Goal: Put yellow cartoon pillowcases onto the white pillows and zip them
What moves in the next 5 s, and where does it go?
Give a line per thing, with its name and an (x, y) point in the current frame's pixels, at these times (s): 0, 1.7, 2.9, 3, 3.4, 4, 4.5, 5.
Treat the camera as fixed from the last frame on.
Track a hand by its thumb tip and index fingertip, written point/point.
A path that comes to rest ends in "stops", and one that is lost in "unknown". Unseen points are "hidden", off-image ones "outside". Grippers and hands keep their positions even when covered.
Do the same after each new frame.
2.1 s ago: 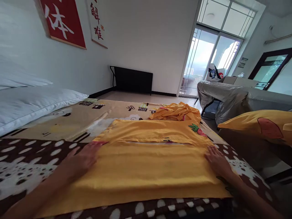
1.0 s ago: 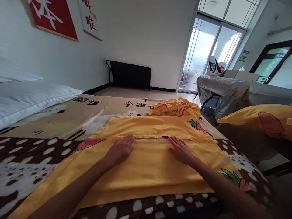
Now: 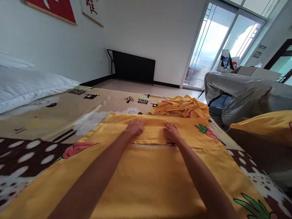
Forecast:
left hand: (144, 127)/(145, 122) (73, 120)/(68, 111) (105, 122)/(103, 117) (102, 119)/(102, 114) (134, 129)/(137, 123) (127, 129)/(127, 124) (127, 129)/(127, 124) (116, 130)/(117, 128)
right hand: (165, 129)/(164, 124) (190, 134)/(192, 128) (197, 128)/(200, 123) (198, 128)/(200, 125) (157, 131)/(156, 128) (176, 132)/(177, 129) (198, 137)/(198, 132) (196, 136)/(194, 135)

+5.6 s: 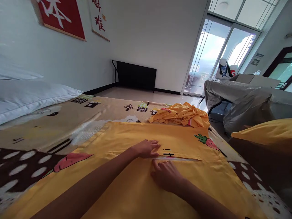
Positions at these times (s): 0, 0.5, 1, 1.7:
left hand: (158, 155)/(161, 146) (159, 155)/(163, 141) (155, 153)/(162, 145) (156, 138)/(155, 133)
right hand: (154, 172)/(153, 167) (154, 175)/(155, 168) (152, 180)/(154, 174) (145, 197)/(151, 193)

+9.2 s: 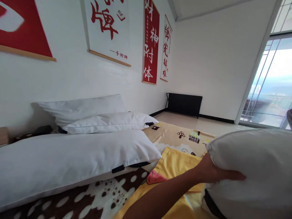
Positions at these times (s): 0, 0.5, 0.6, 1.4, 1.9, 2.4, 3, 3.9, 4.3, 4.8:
yellow carrot-print zippered pillowcase: (176, 170) (176, 170) (176, 170) outside outside outside outside outside stops
white pillow with black stripe: (255, 173) outside outside outside outside outside outside outside outside outside
left hand: (248, 184)/(234, 156) (241, 191)/(232, 169) (235, 189)/(227, 165) (208, 168)/(210, 167) (204, 164)/(208, 166) (200, 166)/(203, 163) (202, 164)/(195, 151) (207, 168)/(211, 157) (243, 209)/(224, 161) (226, 185)/(204, 155)

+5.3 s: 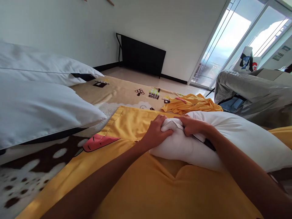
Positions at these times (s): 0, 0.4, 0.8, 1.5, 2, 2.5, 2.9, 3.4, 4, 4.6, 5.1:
yellow carrot-print zippered pillowcase: (148, 176) (148, 176) (148, 176) (148, 176) (148, 176) (148, 176) (142, 183) (149, 177) (140, 177) (158, 190) hidden
white pillow with black stripe: (219, 140) (222, 140) (215, 138) (215, 136) (222, 140) (226, 145) (228, 149) (239, 147) (211, 146) (237, 154) (245, 153)
left hand: (171, 131)/(168, 126) (169, 129)/(165, 129) (167, 126)/(164, 126) (164, 125)/(162, 123) (170, 134)/(168, 133) unknown
right hand: (188, 132)/(174, 127) (184, 132)/(175, 125) (194, 146)/(178, 119) (185, 137)/(169, 114) (187, 141)/(174, 130) (181, 151)/(179, 147) (187, 155)/(179, 141) (214, 126)/(211, 126) (175, 130)/(171, 127) (165, 139)/(161, 130) (185, 135)/(177, 127)

